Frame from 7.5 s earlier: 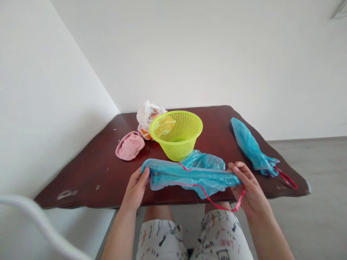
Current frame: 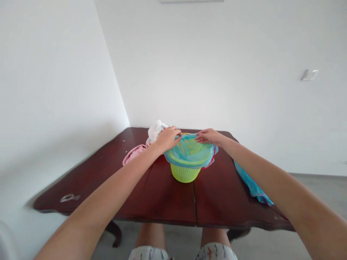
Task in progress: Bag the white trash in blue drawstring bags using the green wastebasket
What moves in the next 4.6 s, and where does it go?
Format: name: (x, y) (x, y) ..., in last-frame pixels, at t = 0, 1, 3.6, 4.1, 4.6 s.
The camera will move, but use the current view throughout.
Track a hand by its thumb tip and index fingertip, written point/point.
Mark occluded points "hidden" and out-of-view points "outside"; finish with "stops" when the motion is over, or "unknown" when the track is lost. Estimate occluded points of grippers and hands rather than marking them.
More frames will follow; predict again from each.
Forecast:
blue drawstring bag: (189, 152) (190, 153) (191, 158) (192, 159) hidden
left hand: (180, 138)/(181, 138) (177, 137)/(175, 142) (187, 170)/(188, 167) (191, 171)/(192, 167) unknown
right hand: (196, 136)/(196, 138) (204, 137)/(202, 137) (223, 173)/(218, 171) (219, 175)/(215, 179) (219, 175)/(216, 181)

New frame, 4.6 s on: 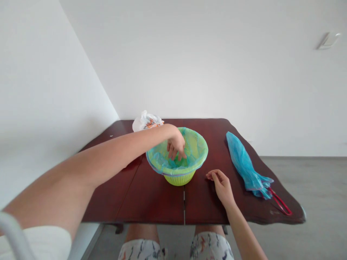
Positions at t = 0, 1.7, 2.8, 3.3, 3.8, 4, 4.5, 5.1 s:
large white and orange plastic bag: (144, 139) (144, 139) hidden (137, 89) (180, 143) (178, 147) (180, 157) (178, 153)
small crumpled white and orange plastic bag: (147, 122) (148, 119) (139, 133) stops

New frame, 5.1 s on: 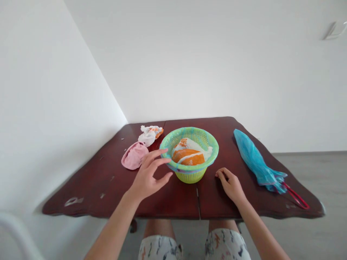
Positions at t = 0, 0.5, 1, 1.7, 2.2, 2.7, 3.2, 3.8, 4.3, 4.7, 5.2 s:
left hand: (169, 169)/(170, 160) (179, 173)/(183, 169) (180, 165)/(181, 165) (184, 154)/(185, 153) (182, 155)/(183, 155) (176, 154)/(179, 154) (167, 152)/(166, 142) (161, 144)/(160, 143) (158, 130)/(158, 130) (154, 129)/(153, 128) (166, 122)/(161, 125)
right hand: (217, 171)/(217, 176) (219, 171)/(218, 177) (219, 172)/(218, 176) (200, 168)/(198, 169) (210, 162)/(210, 165) (223, 145)/(224, 143) (218, 137)/(219, 136) (220, 135)/(217, 135) (222, 129)/(215, 130) (229, 119)/(222, 123) (210, 115)/(204, 117)

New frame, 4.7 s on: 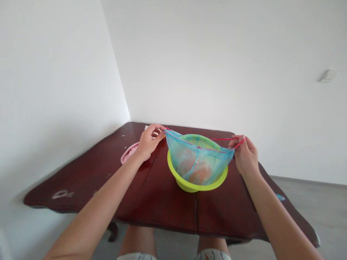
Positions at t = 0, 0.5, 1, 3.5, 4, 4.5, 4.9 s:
blue drawstring bag: (198, 160) (197, 157) (196, 154) (197, 134) (200, 139) (203, 143) (196, 147)
left hand: (166, 132)/(165, 130) (179, 128)/(173, 130) (184, 122)/(179, 123) (169, 115)/(176, 105) unknown
right hand: (241, 135)/(232, 137) (223, 128)/(215, 129) (218, 123)/(212, 122) unknown

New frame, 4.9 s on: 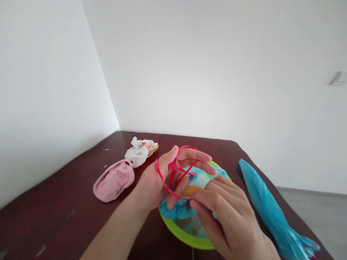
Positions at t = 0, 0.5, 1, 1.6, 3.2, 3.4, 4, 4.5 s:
blue drawstring bag: (190, 202) (206, 195) (206, 210) (203, 208) (204, 192) (206, 206) (200, 196) (202, 198)
left hand: (181, 144)/(209, 154) (222, 230)/(227, 164) (206, 175)/(211, 186) (192, 165)/(205, 179) (201, 251)/(216, 253) (170, 259)/(213, 225) (175, 155)/(177, 163) (194, 168)/(172, 170)
right hand: (194, 200)/(191, 208) (206, 190)/(203, 195) (209, 188)/(220, 157) (219, 194)/(217, 194) (214, 174)/(213, 192) (236, 156)/(231, 175) (255, 157)/(267, 170) (286, 161)/(298, 180)

